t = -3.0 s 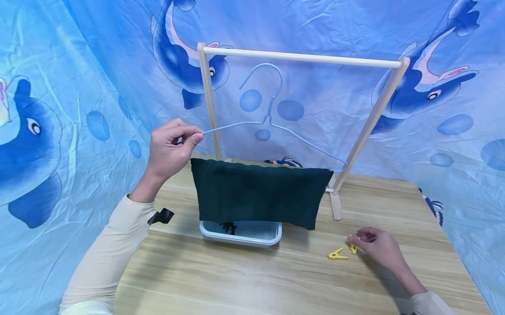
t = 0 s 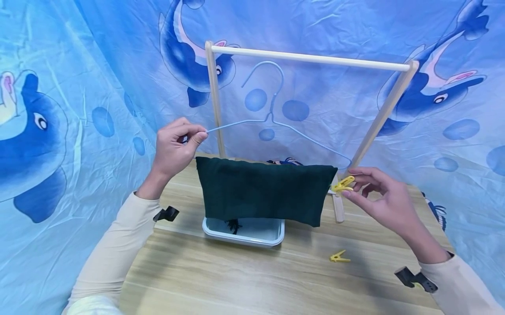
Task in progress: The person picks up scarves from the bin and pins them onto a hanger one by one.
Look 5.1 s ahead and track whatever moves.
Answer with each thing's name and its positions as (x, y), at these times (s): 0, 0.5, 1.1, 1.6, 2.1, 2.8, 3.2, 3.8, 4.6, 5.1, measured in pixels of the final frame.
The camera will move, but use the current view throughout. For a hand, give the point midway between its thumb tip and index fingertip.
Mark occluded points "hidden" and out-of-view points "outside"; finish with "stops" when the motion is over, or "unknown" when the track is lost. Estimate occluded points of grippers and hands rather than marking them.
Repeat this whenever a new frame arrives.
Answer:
yellow clothespin: (343, 185) (301, 170) (246, 154) (221, 148) (213, 151) (210, 154) stops
right hand: (345, 186) (302, 169) (245, 152) (218, 144) (209, 143) (203, 149) (205, 148) (235, 145) (310, 179) (331, 214)

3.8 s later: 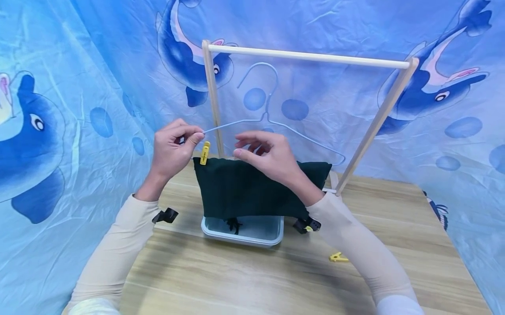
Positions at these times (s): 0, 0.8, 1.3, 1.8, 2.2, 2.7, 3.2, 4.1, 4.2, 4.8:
yellow clothespin: (339, 257) (339, 257) (339, 257) (339, 257) (339, 257) (337, 256) (343, 243) (358, 213) (360, 207) (362, 175)
right hand: (231, 146) (308, 179) (330, 214) (337, 246) (336, 255) (338, 256) (345, 243) (365, 212) (367, 208) (368, 174)

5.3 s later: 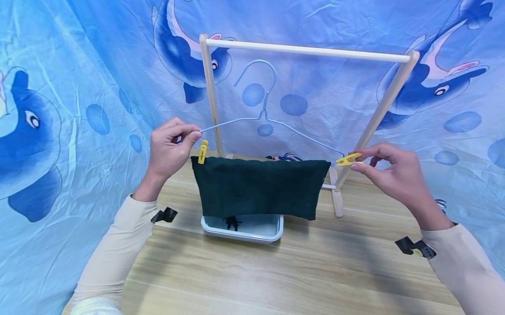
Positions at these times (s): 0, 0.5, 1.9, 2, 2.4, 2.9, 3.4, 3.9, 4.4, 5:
yellow clothespin: (349, 160) (336, 159) (327, 160) (327, 160) (327, 164) (328, 165) (329, 166) (328, 164) (329, 170) (332, 169)
right hand: (353, 162) (341, 158) (321, 161) (321, 161) (327, 154) (331, 132) (302, 131) (297, 138) (299, 142) (302, 139)

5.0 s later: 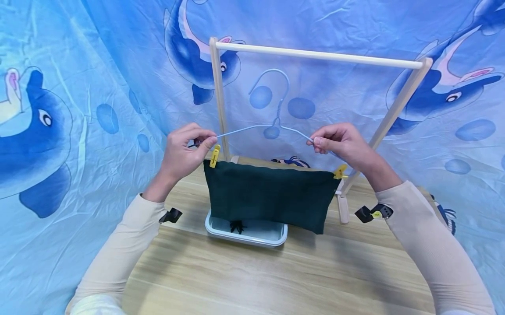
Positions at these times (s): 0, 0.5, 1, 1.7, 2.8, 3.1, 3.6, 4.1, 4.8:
light blue wire hanger: (276, 125) (284, 123) (309, 117) (347, 102) (378, 82) (379, 82) (368, 90) (357, 97) (351, 100)
dark green scarf: (270, 195) (276, 196) (293, 192) (322, 187) (349, 172) (353, 170) (346, 169) (335, 169) (334, 166)
yellow clothespin: (215, 157) (221, 154) (239, 147) (265, 133) (301, 110) (306, 108) (307, 109) (300, 113) (301, 113)
yellow clothespin: (340, 173) (350, 175) (374, 175) (420, 174) (446, 163) (443, 162) (420, 163) (403, 168) (393, 165)
left hand: (210, 138) (210, 133) (203, 111) (215, 112) (221, 117) stops
right hand: (310, 142) (319, 142) (344, 138) (389, 126) (417, 108) (414, 108) (398, 113) (383, 120) (373, 124)

